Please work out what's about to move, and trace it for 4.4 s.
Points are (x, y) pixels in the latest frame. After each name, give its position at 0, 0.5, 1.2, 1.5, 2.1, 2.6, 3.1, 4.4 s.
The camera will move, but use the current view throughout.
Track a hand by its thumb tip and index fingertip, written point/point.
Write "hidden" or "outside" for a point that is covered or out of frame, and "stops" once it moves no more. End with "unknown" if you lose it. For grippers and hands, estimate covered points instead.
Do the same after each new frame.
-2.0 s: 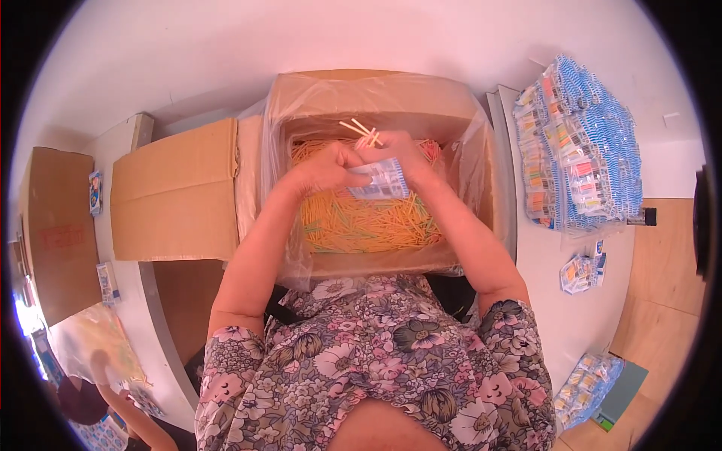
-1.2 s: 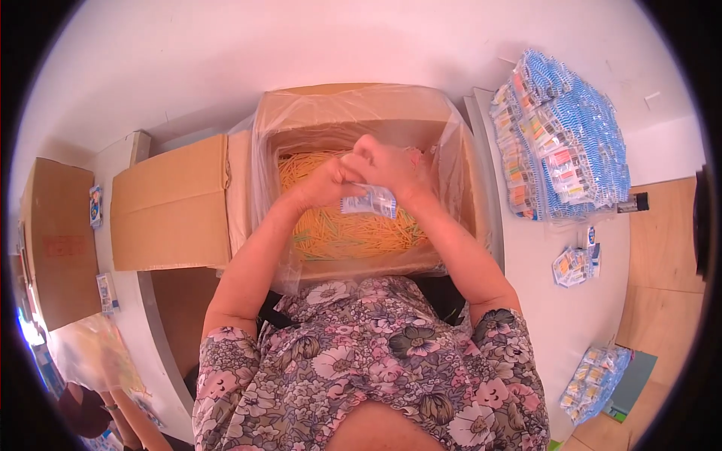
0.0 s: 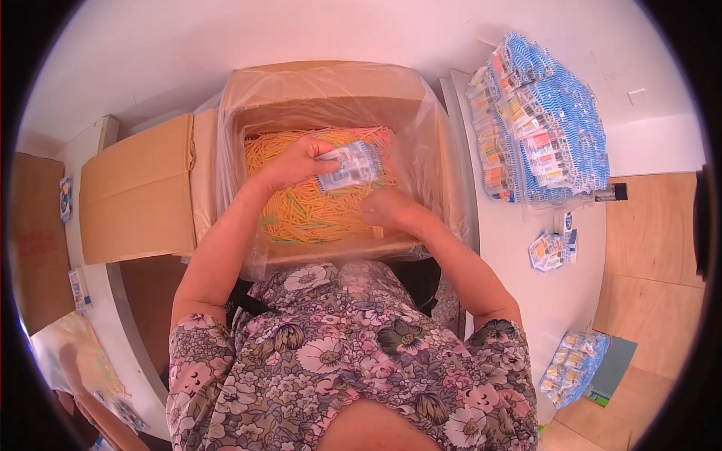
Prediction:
blue-striped clear packet: (345, 167) (355, 155) (357, 152) (498, 247) (564, 244) stops
blue-striped clear packet: hidden hidden hidden hidden hidden hidden (374, 149) (314, 91)
bunch of yellow sticks: (378, 223) (413, 178) (372, 147) (494, 250) hidden hidden hidden hidden
left hand: (337, 168)/(342, 168) (342, 163)/(347, 157) (346, 165)/(355, 162) (342, 173)/(344, 164) (345, 160)/(349, 143) (350, 152)/(351, 142) (360, 152)/(365, 143) (304, 97)/(308, 99)
right hand: (369, 214)/(374, 216) (401, 148)/(410, 163) (369, 145)/(379, 138) (507, 239)/(513, 226) (564, 237)/(578, 231) (447, 201)/(452, 189) (394, 155)/(395, 142) (300, 222)/(299, 219)

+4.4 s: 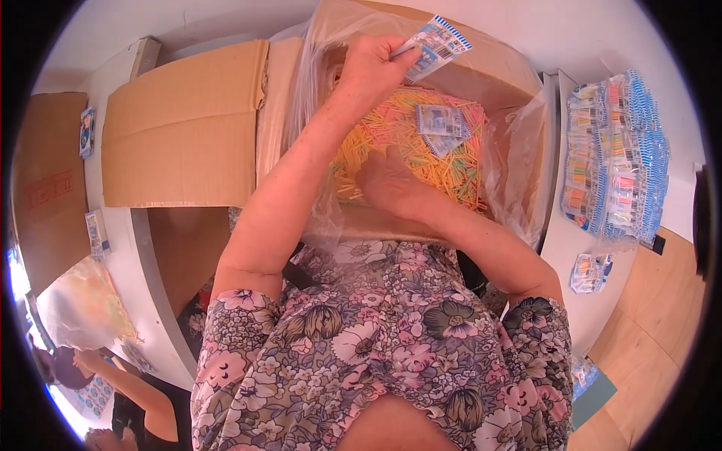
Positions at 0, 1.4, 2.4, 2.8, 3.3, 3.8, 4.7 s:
blue-striped clear packet: (430, 48) (436, 98) (471, 190) (434, 180) (463, 155) (452, 157) (464, 160)
bunch of yellow sticks: hidden (481, 102) (481, 157) (465, 200) (507, 193) (478, 198) (512, 185)
left hand: (419, 52)/(419, 55) (428, 97)/(436, 96) (466, 182)/(473, 180) (427, 181)/(427, 181) (437, 152)/(442, 152) (441, 156)/(448, 155) (448, 151)/(448, 157)
right hand: (371, 184)/(370, 179) (469, 85)/(445, 82) (468, 146)/(477, 149) (460, 181)/(469, 185) (502, 162)/(508, 180) (472, 175)/(480, 184) (502, 153)/(516, 173)

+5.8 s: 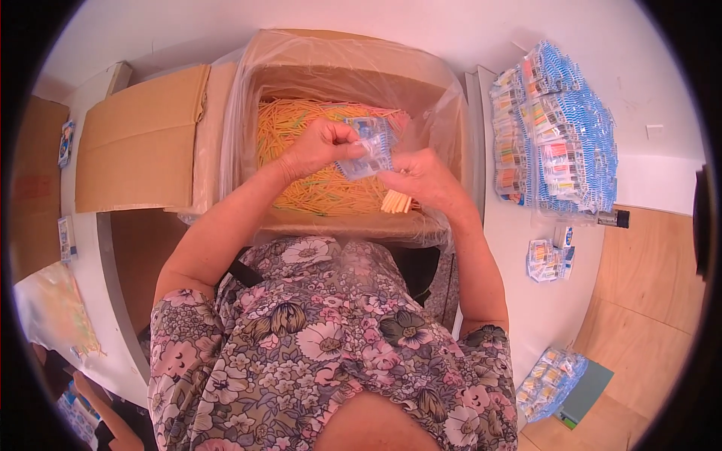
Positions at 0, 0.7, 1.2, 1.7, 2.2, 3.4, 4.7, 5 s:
blue-striped clear packet: (367, 156) (376, 156) (375, 153) (377, 155) (369, 148) (544, 259) stops
bunch of yellow sticks: (398, 198) (394, 150) (374, 162) (378, 167) hidden (550, 252) hidden hidden
left hand: (362, 153)/(365, 154) (364, 162)/(369, 157) (365, 152)/(373, 151) (363, 150)/(372, 150) (345, 150)/(353, 150) (358, 134)/(360, 118) (340, 97)/(342, 101) (336, 88)/(336, 93)
right hand: (386, 176)/(397, 181) (385, 122)/(402, 132) (383, 118)/(398, 121) (386, 125)/(385, 124) (356, 164)/(373, 125) (518, 252)/(521, 245) (381, 114)/(386, 102) (336, 126)/(339, 124)

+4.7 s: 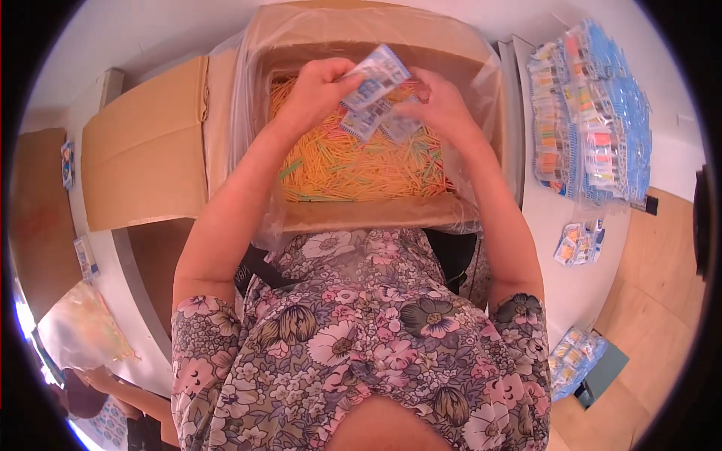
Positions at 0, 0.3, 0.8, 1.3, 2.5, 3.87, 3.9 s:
blue-striped clear packet: (373, 78) (376, 71) (367, 32) (363, 31) (335, 49) (407, 116) (407, 116)
bunch of yellow sticks: hidden hidden hidden (306, 151) (364, 97) (456, 91) (453, 93)
left hand: (363, 76)/(366, 79) (358, 66)/(358, 72) (337, 33)/(341, 32) (331, 31)/(337, 31) (328, 51)/(337, 52) (401, 120)/(407, 115) (403, 120)/(408, 115)
right hand: (411, 91)/(415, 77) (361, 108)/(365, 105) (304, 145)/(308, 145) (300, 143)/(313, 145) (372, 74)/(348, 91) (429, 73)/(443, 102) (428, 74)/(440, 101)

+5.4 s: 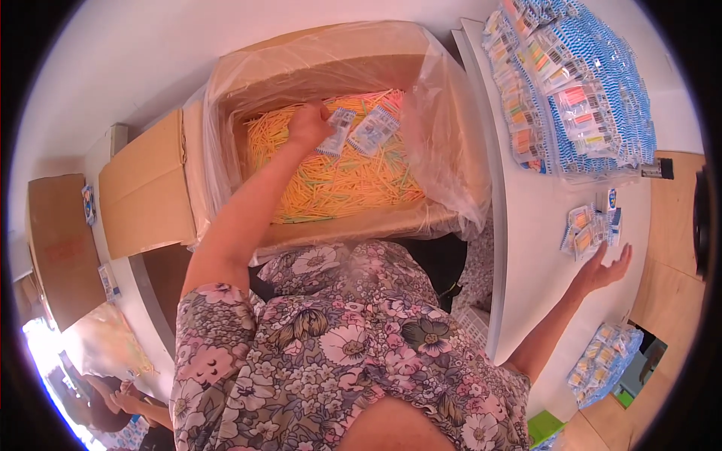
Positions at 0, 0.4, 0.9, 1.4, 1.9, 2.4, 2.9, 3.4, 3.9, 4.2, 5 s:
blue-striped clear packet: (335, 132) (356, 115) (237, 89) (243, 87) (238, 90) (267, 103) (367, 164) (382, 176) (384, 176) (380, 170) (289, 77)
bunch of yellow sticks: hidden hidden hidden hidden (316, 115) (330, 106) (392, 122) (393, 142) (379, 134) (366, 132) hidden
left hand: (331, 132)/(320, 113) (351, 128)/(360, 114) (236, 92)/(245, 86) (239, 89)/(248, 82) (236, 92)/(244, 84) (263, 106)/(271, 101) (360, 172)/(373, 164) (382, 177)/(389, 171) (378, 167)/(381, 162) (370, 162)/(372, 160) (282, 79)/(291, 72)
right hand: (608, 240)/(625, 240) (378, 127)/(384, 105) (289, 181)/(298, 178) (295, 181)/(304, 182) (309, 100)/(307, 103) (322, 83)/(316, 99) (372, 100)/(358, 99) (375, 128)/(380, 99) (392, 115)/(371, 104) (362, 118)/(373, 123) (332, 153)/(343, 150)

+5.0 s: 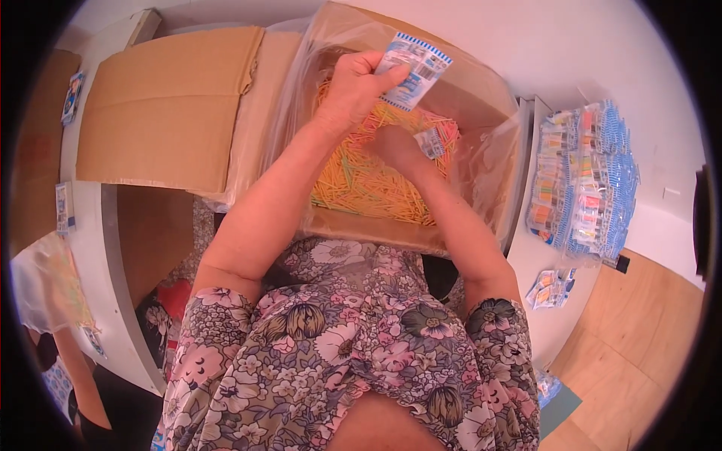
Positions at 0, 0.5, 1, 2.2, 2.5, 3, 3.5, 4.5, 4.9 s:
blue-striped clear packet: (411, 71) (414, 111) (430, 182) (440, 160) (448, 160) (492, 250) (548, 293) (533, 292) (544, 292)
bunch of yellow sticks: hidden hidden (441, 149) (473, 172) (443, 166) (486, 254) (541, 296) (528, 294) (539, 293)
left hand: (406, 70)/(412, 66) (415, 106)/(420, 104) (426, 170)/(432, 168) (426, 162)/(429, 159) (430, 157)/(436, 154) (408, 132)/(418, 124) (379, 136)/(392, 97) (525, 294)/(542, 274) (535, 282)/(548, 275)
right hand: (369, 147)/(378, 148) (419, 118)/(417, 119) (449, 133)/(448, 139) (481, 146)/(483, 160) (474, 148)/(477, 151) (506, 253)/(512, 239) (545, 294)/(548, 292) (530, 300)/(529, 304) (548, 300)/(563, 303)

